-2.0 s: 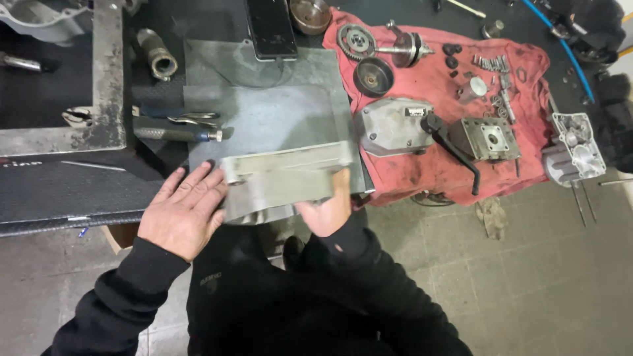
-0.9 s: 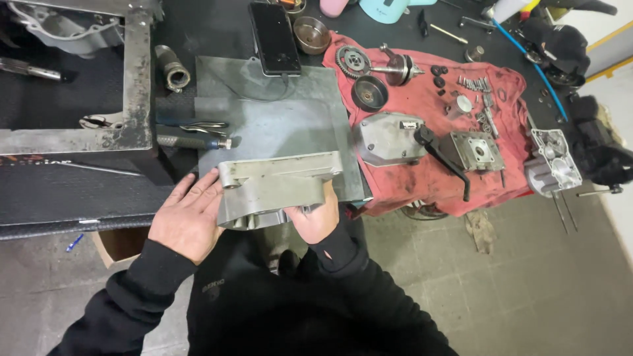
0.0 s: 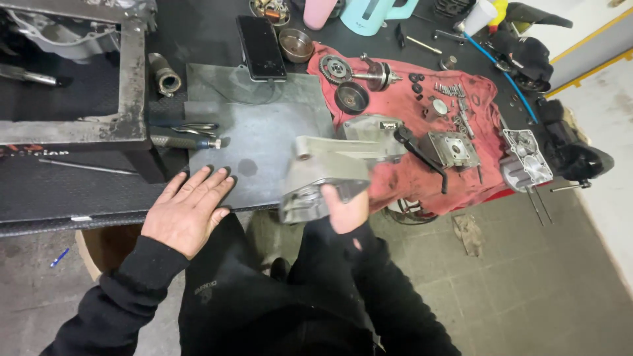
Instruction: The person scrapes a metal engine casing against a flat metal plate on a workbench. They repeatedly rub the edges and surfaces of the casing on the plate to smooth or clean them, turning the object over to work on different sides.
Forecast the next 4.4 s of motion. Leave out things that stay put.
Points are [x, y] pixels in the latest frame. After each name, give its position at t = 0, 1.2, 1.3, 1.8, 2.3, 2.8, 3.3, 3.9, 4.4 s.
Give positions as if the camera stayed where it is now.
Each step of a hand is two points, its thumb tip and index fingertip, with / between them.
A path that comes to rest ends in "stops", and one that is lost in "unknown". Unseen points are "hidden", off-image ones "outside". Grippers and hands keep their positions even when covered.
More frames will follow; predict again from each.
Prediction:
silver engine casing half: [331, 176] [350, 176] [350, 176] [272, 179] [286, 181] [359, 180] [440, 185] [429, 179] [420, 177]
right hand: [326, 186]/[334, 164] [345, 183]/[347, 167] [346, 183]/[348, 166] [277, 184]/[285, 162] [290, 191]/[293, 171] [355, 189]/[364, 171] [422, 187]/[397, 169] [415, 182]/[389, 165] [408, 179]/[382, 164]

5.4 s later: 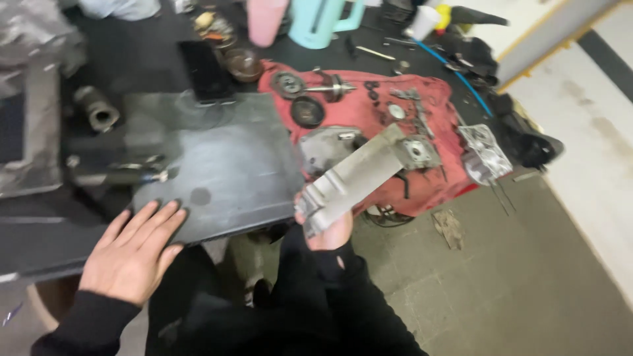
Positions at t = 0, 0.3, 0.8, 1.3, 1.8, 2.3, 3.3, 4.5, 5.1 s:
silver engine casing half: [353, 181] [347, 181] [295, 198] [290, 204] [278, 201] [266, 194] [321, 184] [272, 201] [259, 202]
left hand: [178, 249]/[176, 213] [169, 252]/[164, 214] [160, 256]/[154, 219] [163, 257]/[154, 220] [162, 258]/[153, 220] [162, 254]/[154, 219] [167, 250]/[164, 215] stops
right hand: [337, 190]/[320, 182] [312, 206]/[316, 189] [296, 210]/[291, 196] [285, 214]/[282, 198] [256, 226]/[256, 203] [248, 228]/[241, 203] [301, 215]/[303, 192] [248, 224]/[248, 203] [233, 229]/[232, 205]

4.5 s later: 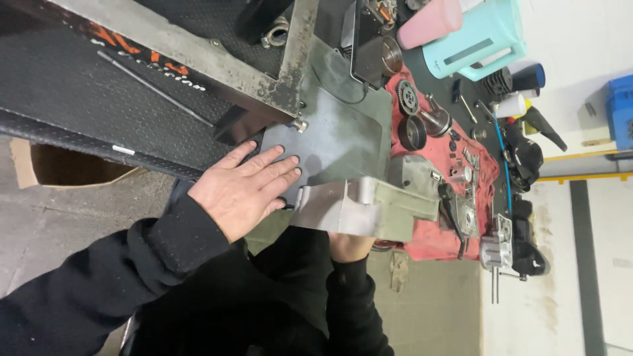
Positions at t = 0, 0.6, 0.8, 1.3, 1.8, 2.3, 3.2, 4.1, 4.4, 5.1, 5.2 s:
silver engine casing half: [364, 210] [358, 206] [356, 202] [354, 200] [400, 217] [371, 214] [357, 203] [415, 268] [461, 283] [454, 270] [451, 270]
left hand: [280, 204]/[294, 169] [281, 205]/[295, 171] [282, 206]/[296, 172] [284, 204]/[298, 171] [283, 204]/[299, 172] [282, 206]/[298, 173] [285, 205]/[300, 173] [284, 205]/[301, 174] [286, 200]/[310, 167] [274, 197]/[294, 165] [272, 197]/[294, 165]
right hand: [330, 213]/[341, 197] [320, 211]/[333, 192] [317, 216]/[334, 194] [321, 218]/[341, 194] [364, 227]/[387, 209] [331, 221]/[349, 199] [324, 220]/[343, 197] [386, 246]/[390, 235] [432, 274]/[425, 251] [433, 278]/[419, 251] [431, 280]/[416, 251]

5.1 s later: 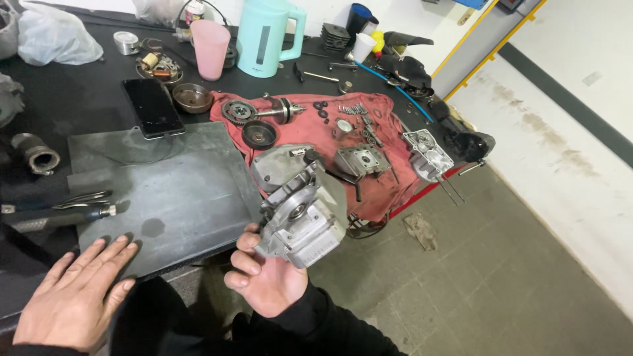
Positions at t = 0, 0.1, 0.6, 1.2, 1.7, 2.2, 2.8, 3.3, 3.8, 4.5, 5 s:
silver engine casing half: [305, 216] [303, 218] [297, 226] [323, 220] [283, 233] [290, 221] [257, 223] [214, 232] [215, 262] [284, 248] [320, 303]
left hand: [131, 284]/[129, 244] [131, 284]/[129, 244] [134, 285]/[132, 243] [130, 286]/[123, 246] [129, 285]/[120, 246] [116, 290]/[106, 254] [156, 302]/[112, 237] [185, 285]/[157, 240] [184, 297]/[168, 249] [145, 320]/[112, 263] [120, 270]/[98, 264]
right hand: [290, 238]/[257, 228] [290, 241]/[256, 230] [288, 246]/[248, 241] [296, 224]/[283, 222] [257, 244]/[262, 222] [284, 219]/[274, 209] [231, 242]/[231, 222] [219, 313]/[216, 281] [211, 305]/[208, 279] [276, 251]/[269, 227] [309, 266]/[281, 272]

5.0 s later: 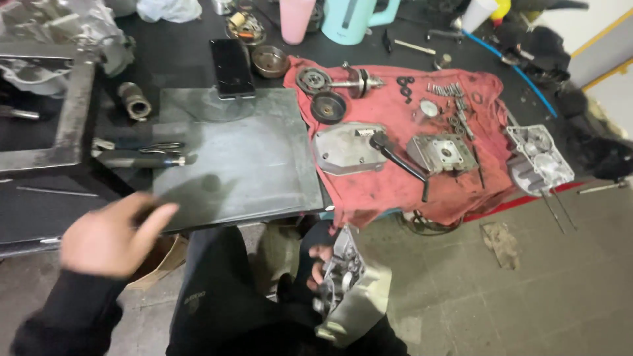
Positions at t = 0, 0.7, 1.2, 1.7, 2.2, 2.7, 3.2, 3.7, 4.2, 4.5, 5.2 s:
silver engine casing half: [352, 287] [325, 261] [351, 257] [381, 269] [398, 260] [393, 250] [382, 217] [376, 231] [384, 233] [391, 237] [388, 241]
gray sandpaper sheet: [229, 168] [229, 168] [219, 175] [218, 178] [217, 172] [217, 172] [216, 181] [219, 190] [214, 137] [231, 182] [223, 187]
flat gray-green plate: [235, 154] [223, 154] [223, 161] stops
left hand: [169, 215]/[154, 205] [165, 251]/[143, 223] [169, 274]/[150, 242] [219, 253]/[215, 214] [195, 250]/[184, 197] [246, 256]/[241, 196] [239, 235]/[236, 198] [242, 231]/[245, 203] [206, 189]/[209, 179] [215, 217]/[217, 213] [246, 240]/[252, 207]
right hand: [347, 246]/[318, 246] [330, 225]/[319, 200] [357, 229]/[337, 217] [376, 238]/[358, 239] [392, 242]/[372, 231] [388, 232]/[369, 224] [379, 199]/[362, 191] [368, 204]/[351, 202] [380, 213]/[363, 210] [382, 223]/[370, 222] [385, 219]/[365, 213]

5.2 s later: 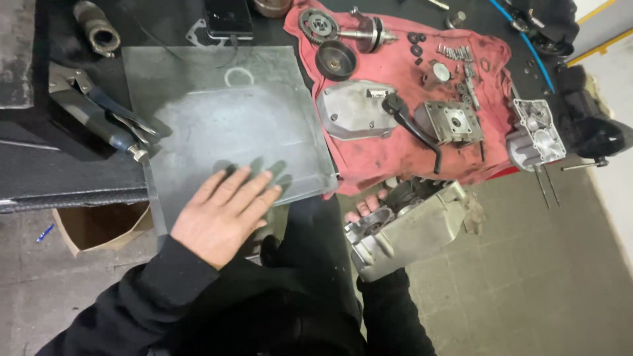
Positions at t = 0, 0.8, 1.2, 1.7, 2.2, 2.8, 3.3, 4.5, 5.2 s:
silver engine casing half: [405, 228] [406, 211] [388, 172] [327, 172] [331, 176] [343, 182] [350, 184] [334, 196] [339, 196]
gray sandpaper sheet: [235, 158] [234, 158] [232, 144] stops
left hand: [261, 221]/[271, 186] [261, 219]/[285, 189] [224, 228]/[211, 182] [213, 223]/[208, 194] [213, 223]/[207, 191] [204, 228]/[197, 194] [195, 222]/[199, 192] [211, 220]/[210, 189] [210, 219]/[211, 188]
right hand: [405, 205]/[384, 197] [392, 181]/[381, 177] [398, 183]/[377, 161] [332, 185]/[336, 156] [326, 177]/[329, 157] [322, 174]/[329, 148] [332, 168]/[336, 150] [340, 171]/[334, 156] [337, 176]/[333, 158]

